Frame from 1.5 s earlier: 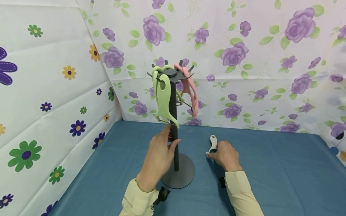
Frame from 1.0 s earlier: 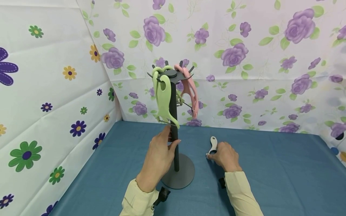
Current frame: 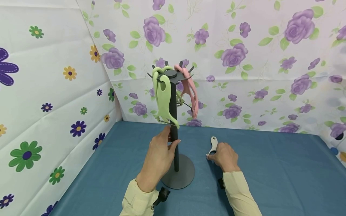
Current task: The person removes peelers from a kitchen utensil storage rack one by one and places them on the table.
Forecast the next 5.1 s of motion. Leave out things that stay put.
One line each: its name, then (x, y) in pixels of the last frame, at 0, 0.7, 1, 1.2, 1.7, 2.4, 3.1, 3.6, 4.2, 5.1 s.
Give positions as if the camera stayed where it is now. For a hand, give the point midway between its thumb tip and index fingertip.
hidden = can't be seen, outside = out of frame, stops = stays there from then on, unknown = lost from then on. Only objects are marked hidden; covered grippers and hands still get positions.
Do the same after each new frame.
light green peeler: (164, 101) (164, 101) (164, 101) (164, 101) (164, 101) (164, 101) (182, 101) (192, 100) stops
right hand: (208, 156) (208, 156) (208, 156) (208, 156) (209, 155) (210, 145) (211, 140) (209, 138) (210, 133) (209, 126)

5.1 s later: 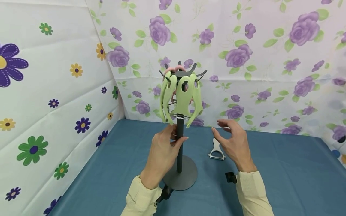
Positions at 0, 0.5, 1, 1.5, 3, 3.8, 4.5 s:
right hand: (212, 125) (210, 124) (208, 122) (208, 120) (202, 119) (197, 119) (193, 116)

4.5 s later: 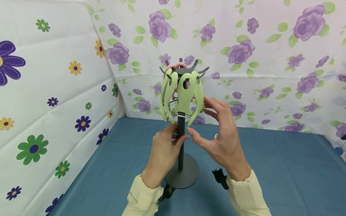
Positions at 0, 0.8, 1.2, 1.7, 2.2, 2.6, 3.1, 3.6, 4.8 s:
light green peeler: (199, 98) (199, 97) (201, 97) (205, 95) (212, 92) (218, 96) (222, 102) (221, 105) (227, 108)
right hand: (194, 114) (193, 113) (195, 113) (198, 112) (204, 110) (208, 114) (213, 118) (213, 120) (219, 122)

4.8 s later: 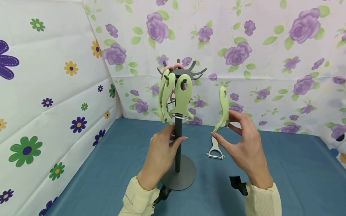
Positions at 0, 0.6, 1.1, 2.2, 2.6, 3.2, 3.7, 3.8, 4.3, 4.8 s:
light green peeler: (224, 109) (228, 111) (230, 111) (230, 112) (231, 113) (233, 114) (234, 115) (234, 115) (234, 117) (235, 118)
right hand: (216, 123) (219, 123) (222, 123) (223, 124) (224, 124) (225, 125) stops

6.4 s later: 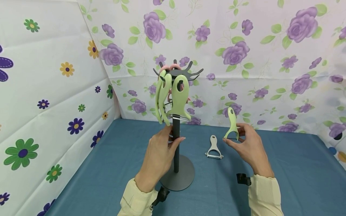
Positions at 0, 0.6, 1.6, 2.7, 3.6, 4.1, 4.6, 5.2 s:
light green peeler: (233, 124) (233, 125) (234, 129) (234, 134) (234, 137) (234, 138) (233, 139) (233, 141)
right hand: (226, 131) (226, 133) (227, 136) (227, 140) (228, 142) (228, 144) (228, 145) (228, 147)

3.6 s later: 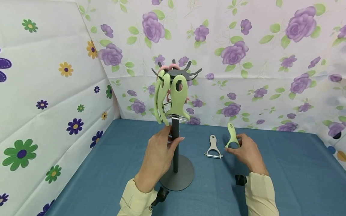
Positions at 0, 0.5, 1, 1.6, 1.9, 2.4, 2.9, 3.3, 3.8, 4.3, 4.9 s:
light green peeler: (233, 136) (233, 137) (232, 139) (232, 140) (232, 141) (232, 142) (231, 143) (231, 144) stops
right hand: (228, 142) (228, 143) (228, 145) (228, 146) (228, 147) (228, 149) (227, 150) (227, 150) (228, 151) (227, 152) (226, 154)

